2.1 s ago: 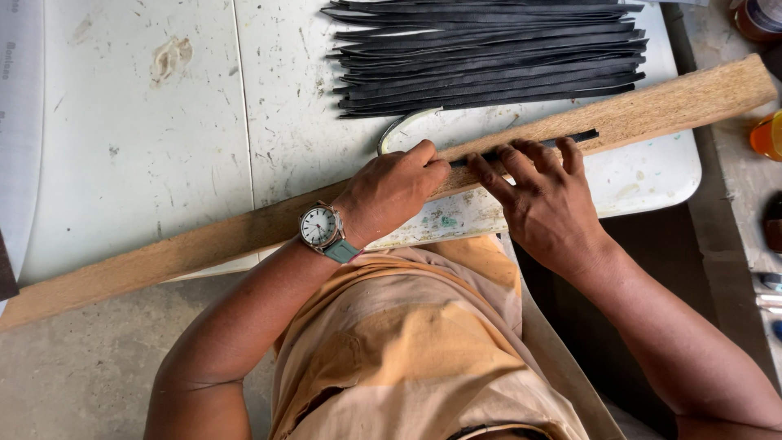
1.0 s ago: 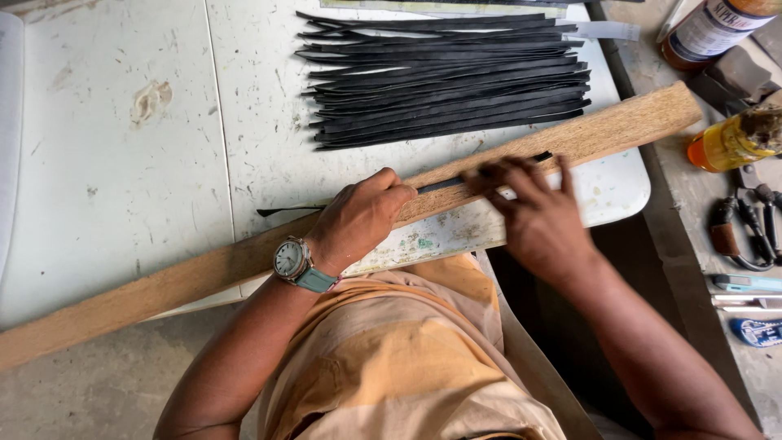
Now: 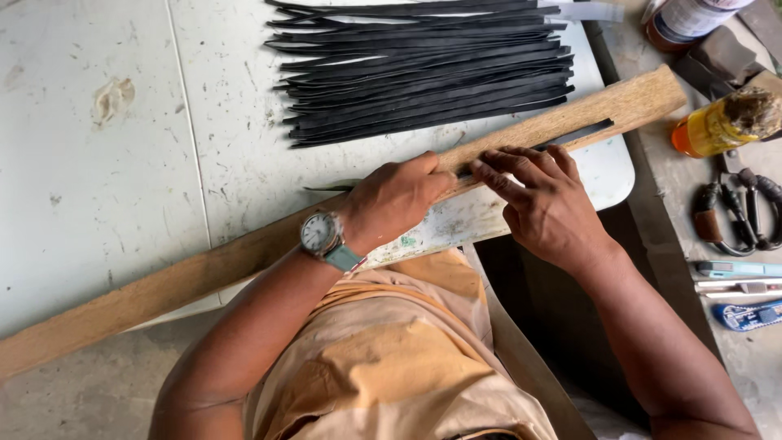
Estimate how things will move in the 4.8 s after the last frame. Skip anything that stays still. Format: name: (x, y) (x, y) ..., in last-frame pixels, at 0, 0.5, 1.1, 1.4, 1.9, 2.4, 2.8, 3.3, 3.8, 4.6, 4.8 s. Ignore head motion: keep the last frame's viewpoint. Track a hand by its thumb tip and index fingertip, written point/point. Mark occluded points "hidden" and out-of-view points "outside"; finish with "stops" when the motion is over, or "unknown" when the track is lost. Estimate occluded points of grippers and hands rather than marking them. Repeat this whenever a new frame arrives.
thin black folded strip: (463, 172) (461, 175) (462, 172) (468, 172) (463, 176) (470, 177) (473, 177) (471, 176) (506, 156) (526, 145) (530, 142)
left hand: (434, 191)/(443, 191) (429, 189)/(434, 188) (408, 196)/(415, 186) (404, 193)/(405, 193) (380, 199)/(384, 200) (371, 203)/(376, 196) (350, 209)/(354, 201) (339, 217)/(343, 214) (404, 202)/(417, 189) (402, 191)/(417, 182) (402, 189)/(418, 182)
right hand: (515, 203)/(479, 166) (508, 201)/(466, 166) (482, 208)/(449, 171) (477, 208)/(440, 174) (449, 212)/(417, 180) (433, 217)/(400, 189) (417, 221)/(385, 194) (413, 218)/(369, 191) (635, 104)/(633, 102) (486, 201)/(452, 169) (483, 200)/(444, 170)

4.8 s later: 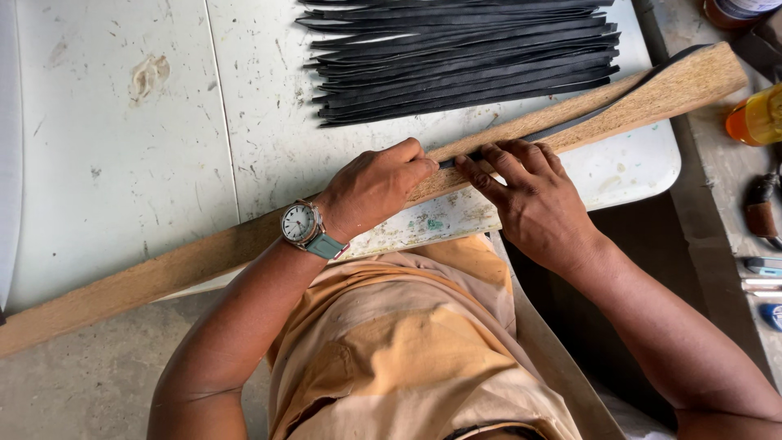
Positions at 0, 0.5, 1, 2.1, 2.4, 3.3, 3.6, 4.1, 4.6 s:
thin black folded strip: (552, 130) (554, 127) (554, 130) (464, 154) (450, 151) (438, 157) (443, 150) (442, 149) (453, 144)
left hand: (416, 176)/(433, 169) (412, 174)/(429, 167) (398, 179)/(406, 170) (285, 226)/(281, 203) (324, 232)/(313, 180) (322, 253)/(304, 190) (328, 251)/(306, 190) stops
right hand: (500, 189)/(460, 157) (474, 192)/(443, 159) (465, 193)/(421, 164) (365, 226)/(344, 186) (366, 216)/(329, 184) (474, 191)/(437, 146) (516, 151)/(501, 130) (524, 124)/(535, 110) (604, 92)/(622, 67)

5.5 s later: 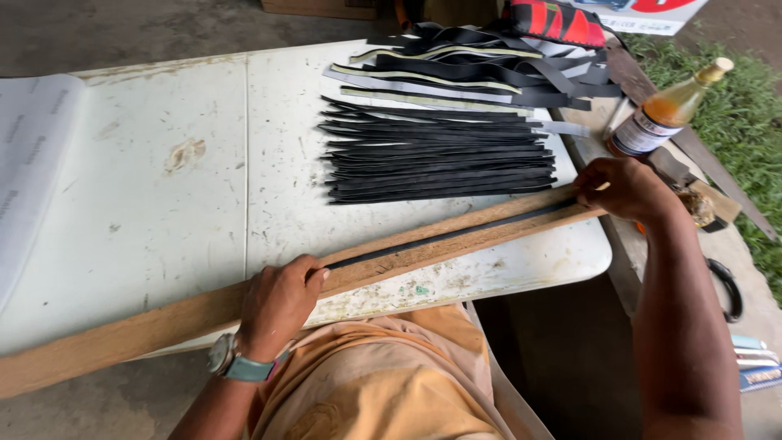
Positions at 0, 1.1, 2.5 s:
thin black folded strip: (450, 233) (438, 158) hidden
left hand: (325, 270)/(320, 266) (323, 162)/(328, 166) (342, 161)/(340, 161)
right hand: (582, 201)/(580, 186) (566, 149)/(557, 141) (529, 109)/(525, 100)

